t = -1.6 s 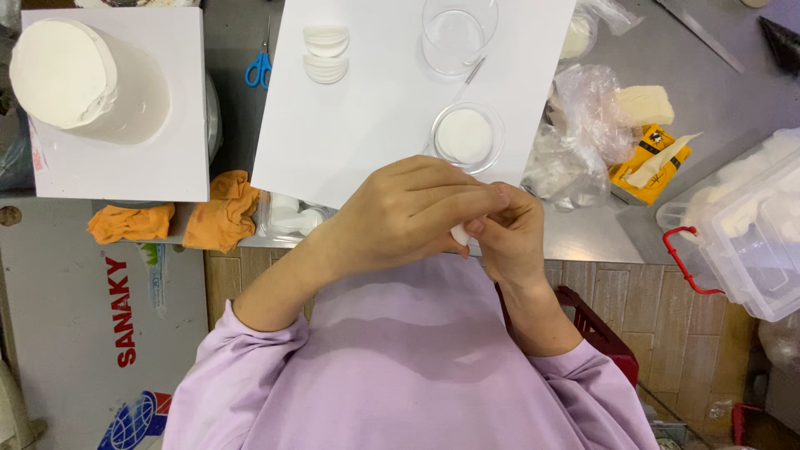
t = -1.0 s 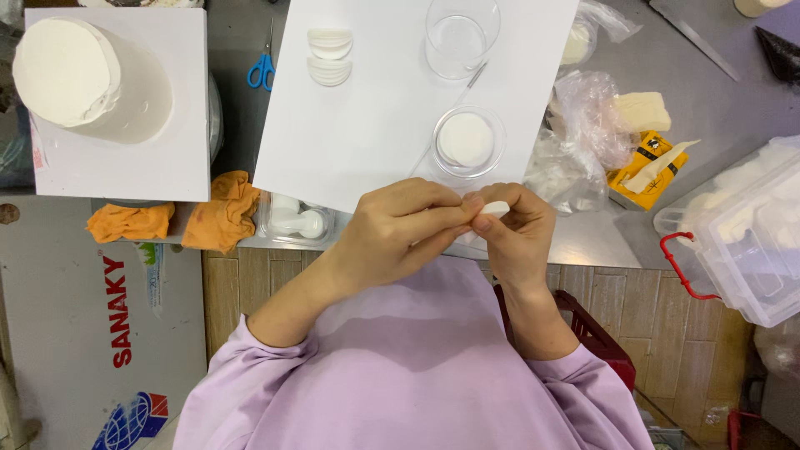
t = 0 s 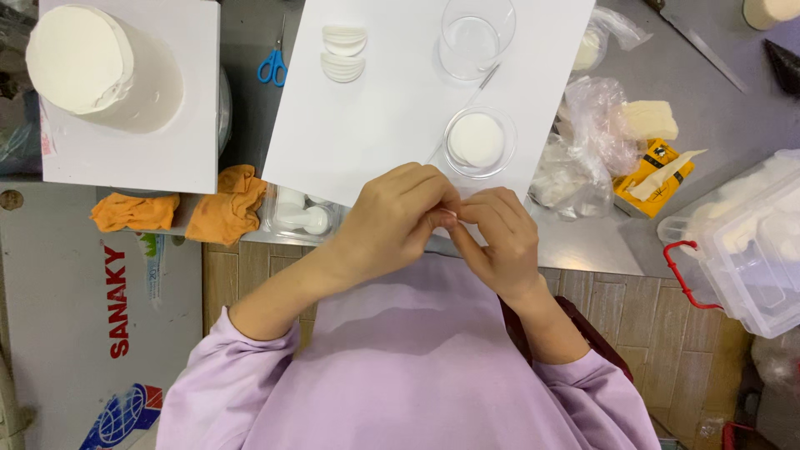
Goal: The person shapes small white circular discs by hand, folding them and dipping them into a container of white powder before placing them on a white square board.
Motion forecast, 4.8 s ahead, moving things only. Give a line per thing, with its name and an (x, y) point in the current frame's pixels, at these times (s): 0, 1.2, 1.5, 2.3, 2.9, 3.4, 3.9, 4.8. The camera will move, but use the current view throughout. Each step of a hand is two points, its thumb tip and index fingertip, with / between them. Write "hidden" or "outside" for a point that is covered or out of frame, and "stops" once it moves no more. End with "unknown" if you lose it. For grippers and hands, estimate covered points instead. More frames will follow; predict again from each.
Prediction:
white folded disc stack: (448, 214) (462, 203) (466, 212) (462, 210) (458, 213) (457, 215) (459, 217) (466, 218)
left hand: (450, 216)/(446, 210) (449, 206)/(439, 199) (440, 200)/(440, 198) (444, 201)/(440, 199) (439, 204)/(440, 201) (450, 212)/(444, 208) (448, 214)/(445, 212) (437, 205)/(440, 206)
right hand: (447, 215)/(459, 212) (457, 211)/(461, 195) (469, 209)/(473, 201) (461, 208)/(471, 204) (453, 203)/(465, 202) (452, 206)/(462, 204) (459, 208)/(467, 204) (469, 210)/(480, 210)

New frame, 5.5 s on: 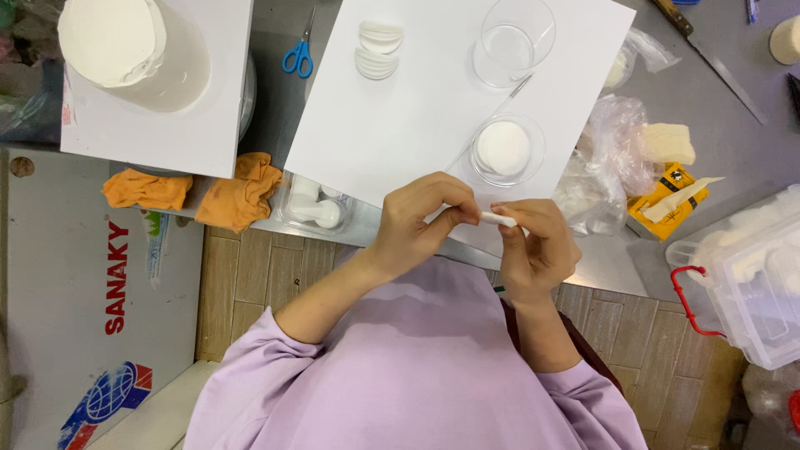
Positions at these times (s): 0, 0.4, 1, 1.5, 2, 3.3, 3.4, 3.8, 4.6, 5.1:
white folded disc stack: (498, 219) (496, 216) (426, 146) (383, 94) stops
white folded disc stack: hidden hidden hidden hidden hidden (517, 254) (506, 260) stops
thin metal-tipped stick: (490, 120) (490, 120) (490, 120) (509, 114) (466, 100) stops
left hand: (471, 210)/(470, 207) (465, 207)/(468, 204) (419, 157)/(421, 138) (470, 152)/(467, 139) (504, 164)/(493, 136) (493, 304)/(482, 278) (502, 303)/(482, 281) (501, 295)/(474, 265) (505, 294)/(467, 263) (505, 297)/(468, 262)
right hand: (501, 217)/(507, 212) (506, 221)/(508, 215) (486, 218)/(506, 188) (552, 206)/(565, 192) (508, 198)/(542, 171) (502, 229)/(510, 229) (494, 231)/(507, 226) (543, 260)/(501, 231) (540, 268)/(502, 233) (531, 279)/(502, 235)

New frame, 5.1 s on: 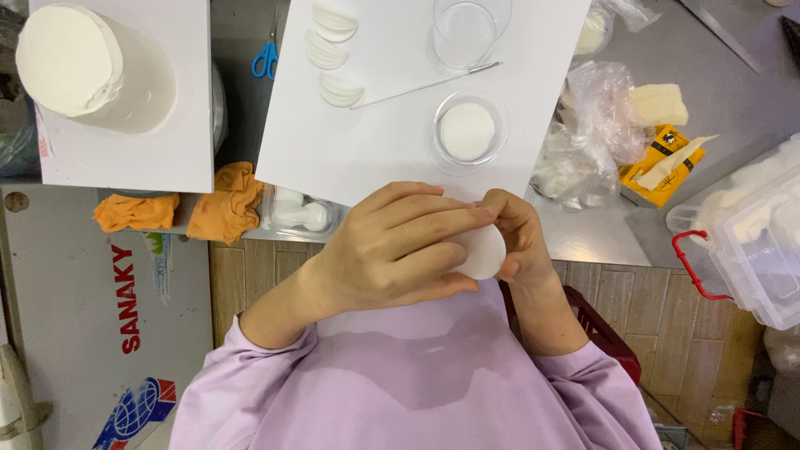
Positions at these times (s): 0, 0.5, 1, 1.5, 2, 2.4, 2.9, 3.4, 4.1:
left hand: (480, 287)/(438, 256) (479, 283)/(438, 256) (476, 279)/(442, 254) (474, 279)/(445, 252) (474, 278)/(448, 248) (473, 276)/(451, 246) (474, 274)/(450, 247) (467, 267)/(447, 251) (467, 271)/(447, 245)
right hand: (513, 265)/(482, 222) (513, 261)/(484, 224) (507, 256)/(481, 227) stops

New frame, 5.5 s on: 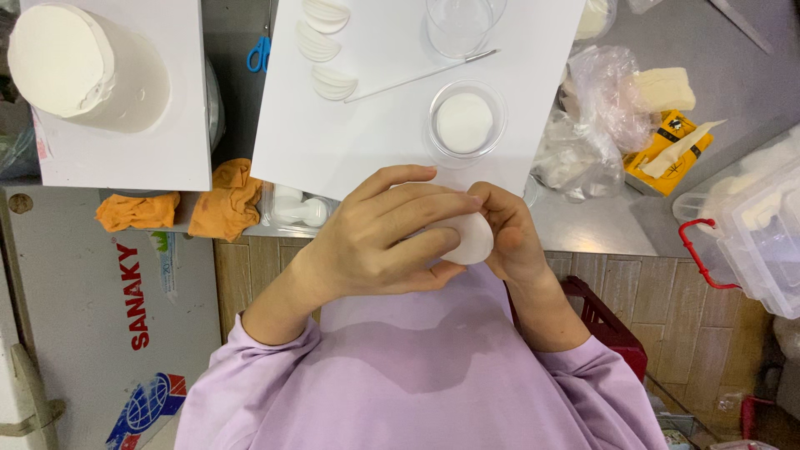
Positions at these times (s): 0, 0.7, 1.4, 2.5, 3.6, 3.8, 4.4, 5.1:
white folded disc stack: (465, 238) (462, 244) (464, 245) (470, 249) (450, 206) (455, 198) (469, 195) (425, 203)
left hand: (463, 251)/(442, 238) (459, 263)/(438, 241) (463, 257)/(440, 249) (459, 253)/(441, 253) (446, 236)/(428, 215) (437, 207)/(416, 205) (446, 197)/(421, 196) (412, 202)/(405, 192)
right hand: (515, 237)/(468, 212) (509, 244)/(465, 217) (511, 249)/(460, 224) (493, 257)/(460, 223) (459, 228)/(461, 189) (452, 215)/(459, 194) (459, 199)/(465, 191) (431, 210)/(436, 202)

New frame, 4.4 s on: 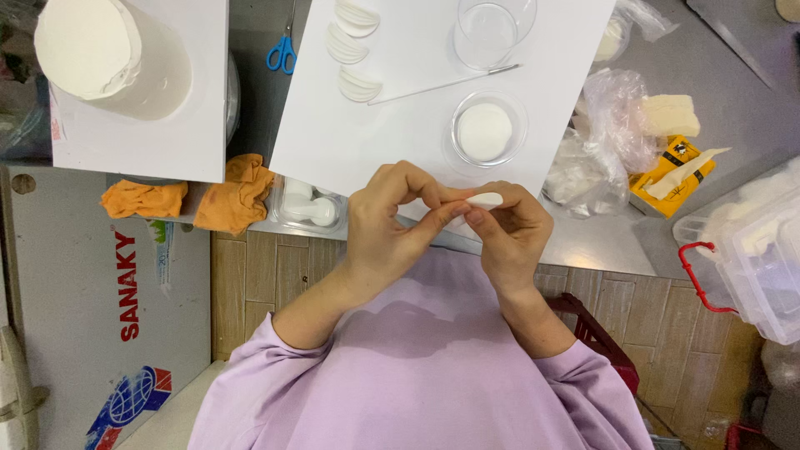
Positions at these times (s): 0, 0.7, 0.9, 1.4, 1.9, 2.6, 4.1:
white folded disc stack: (482, 201) (436, 208) (427, 212) (405, 221) (414, 224) (444, 225) hidden
left hand: (462, 201)/(438, 199) (427, 204)/(423, 193) (417, 213)/(422, 209) (408, 212)/(401, 210) (412, 215)/(387, 214) (422, 210)/(422, 210) (438, 225)/(423, 223)
right hand: (471, 206)/(477, 198) (444, 214)/(449, 206) (439, 213)/(442, 206) (426, 213)/(429, 208) (433, 221)/(441, 211) (446, 216)/(453, 210) (432, 219)/(437, 214)

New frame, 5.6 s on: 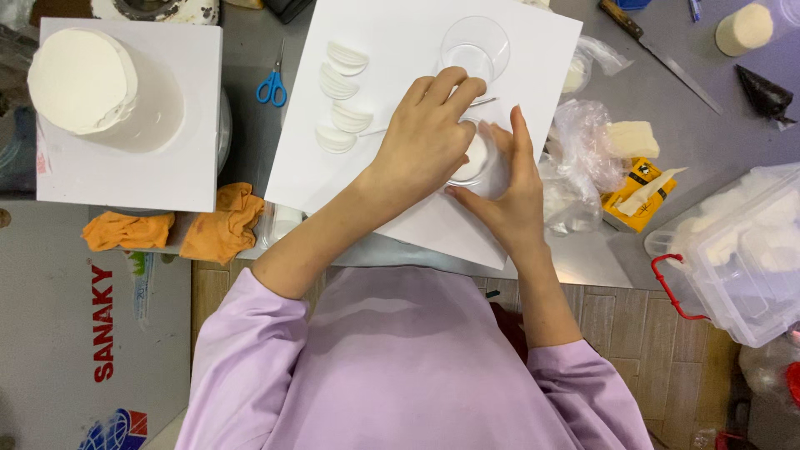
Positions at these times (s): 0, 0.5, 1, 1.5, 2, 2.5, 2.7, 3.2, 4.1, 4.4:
clear plastic cup with white discs: (470, 155) (465, 155) (469, 180) stops
left hand: (458, 161)/(460, 136) (462, 167)/(458, 137) (459, 181)/(468, 162) (459, 197)/(464, 168) (451, 191)/(458, 160) (456, 177)/(458, 165) (453, 190)/(460, 163) (450, 201)/(461, 168) (454, 175)/(456, 171) (457, 169)/(462, 164)
right hand: (445, 195)/(521, 110) (426, 185)/(509, 96) (459, 217)/(497, 107) (460, 221)/(488, 108) stops

